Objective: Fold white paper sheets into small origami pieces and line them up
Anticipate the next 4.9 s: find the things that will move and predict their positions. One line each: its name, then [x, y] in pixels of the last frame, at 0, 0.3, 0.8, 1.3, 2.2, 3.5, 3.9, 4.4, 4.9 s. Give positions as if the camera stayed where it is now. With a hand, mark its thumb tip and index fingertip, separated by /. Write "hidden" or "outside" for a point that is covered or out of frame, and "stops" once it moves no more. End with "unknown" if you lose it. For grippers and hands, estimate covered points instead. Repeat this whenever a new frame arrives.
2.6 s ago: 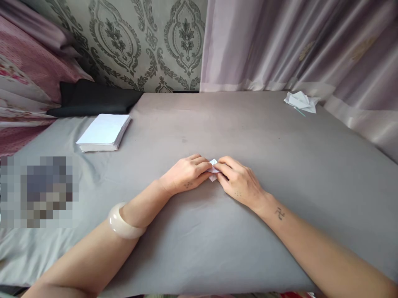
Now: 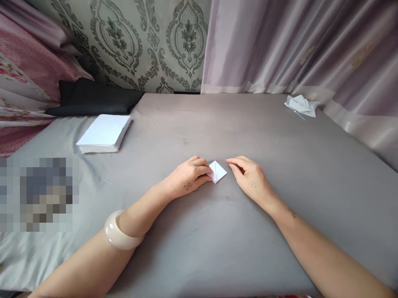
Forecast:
left hand: [212, 178]/[214, 176] [216, 178]/[215, 176] [212, 176]/[206, 179] [208, 170]/[209, 175] [207, 168]/[204, 173] [204, 175]/[214, 175] [196, 176]/[206, 179] [199, 169]/[205, 173] [211, 173]/[210, 175]
right hand: [232, 164]/[224, 163] [229, 172]/[215, 169] [225, 175]/[217, 173] [225, 170]/[221, 174] [224, 165]/[225, 172] [234, 163]/[227, 165] [232, 180]/[215, 175] [219, 171]/[221, 179] [220, 171]/[210, 162]

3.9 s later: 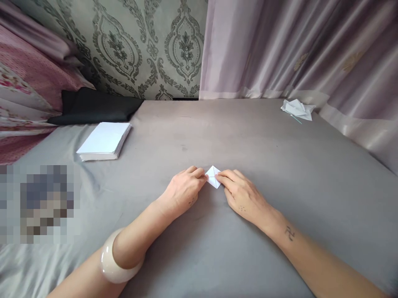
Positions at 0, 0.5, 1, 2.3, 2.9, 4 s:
small white folded origami paper: [213, 176] [212, 176] [215, 180] [212, 173] [209, 172] [207, 172]
left hand: [194, 181]/[205, 184] [197, 175]/[203, 179] [209, 178]/[208, 181] [205, 175]/[205, 179] [202, 177]/[202, 181] [201, 175]/[198, 181]
right hand: [230, 186]/[213, 180] [217, 177]/[219, 185] [218, 176]/[208, 167] [224, 174]/[215, 176] [218, 176]/[215, 179] [215, 170]/[218, 177]

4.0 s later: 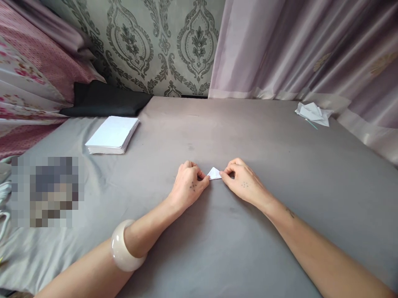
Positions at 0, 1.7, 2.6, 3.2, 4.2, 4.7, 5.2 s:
small white folded origami paper: [214, 174] [212, 175] [214, 173] [216, 173] [216, 175] [219, 173] [224, 171]
left hand: [208, 177]/[204, 182] [190, 180]/[197, 187] [203, 182]/[212, 178] [205, 182]/[213, 176] [213, 181]/[213, 178] [214, 177]/[214, 177] [220, 176]/[214, 163]
right hand: [222, 172]/[225, 180] [220, 190]/[214, 182] [224, 182]/[213, 172] [225, 190]/[215, 174] [223, 180]/[218, 176] [222, 178]/[219, 179] [229, 175]/[224, 170]

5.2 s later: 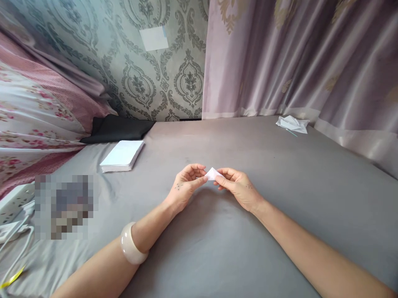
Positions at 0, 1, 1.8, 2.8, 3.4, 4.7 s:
small white folded origami paper: [213, 175] [211, 175] [209, 178] [208, 181] [207, 182] [215, 183]
left hand: [209, 178]/[205, 169] [210, 177]/[209, 165] [212, 178]/[211, 166] [213, 180]/[210, 179] [213, 182]/[208, 180] [210, 177]/[211, 182]
right hand: [216, 177]/[213, 174] [209, 184]/[209, 179] [209, 182]/[209, 181] [211, 181]/[209, 182] [209, 184]/[211, 183] [218, 175]/[217, 181]

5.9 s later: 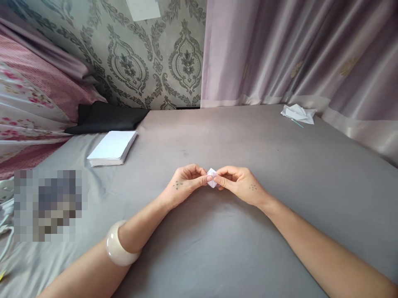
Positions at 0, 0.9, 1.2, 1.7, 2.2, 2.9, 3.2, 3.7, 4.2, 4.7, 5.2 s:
left hand: [213, 178]/[208, 179] [212, 173]/[213, 178] [212, 171]/[209, 180] [216, 181]/[209, 185] [205, 175]/[208, 180] stops

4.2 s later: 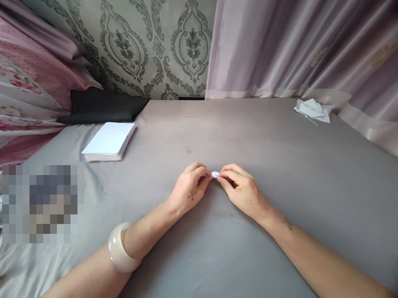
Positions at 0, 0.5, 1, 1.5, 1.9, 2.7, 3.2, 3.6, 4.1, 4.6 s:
left hand: [211, 178]/[212, 179] [211, 177]/[213, 176] [211, 178]/[214, 182] [207, 189]/[210, 191] [215, 182]/[210, 176] [210, 184]/[212, 187] [213, 177]/[210, 182] [213, 176]/[208, 180] [207, 188]/[213, 187] [209, 189]/[211, 193]
right hand: [220, 177]/[217, 179] [217, 176]/[214, 175] [222, 179]/[217, 182] [227, 187]/[221, 188] [219, 180]/[215, 172] [220, 185]/[218, 187] [221, 177]/[225, 186] [221, 176]/[227, 183] [226, 187]/[214, 180] [235, 194]/[223, 191]

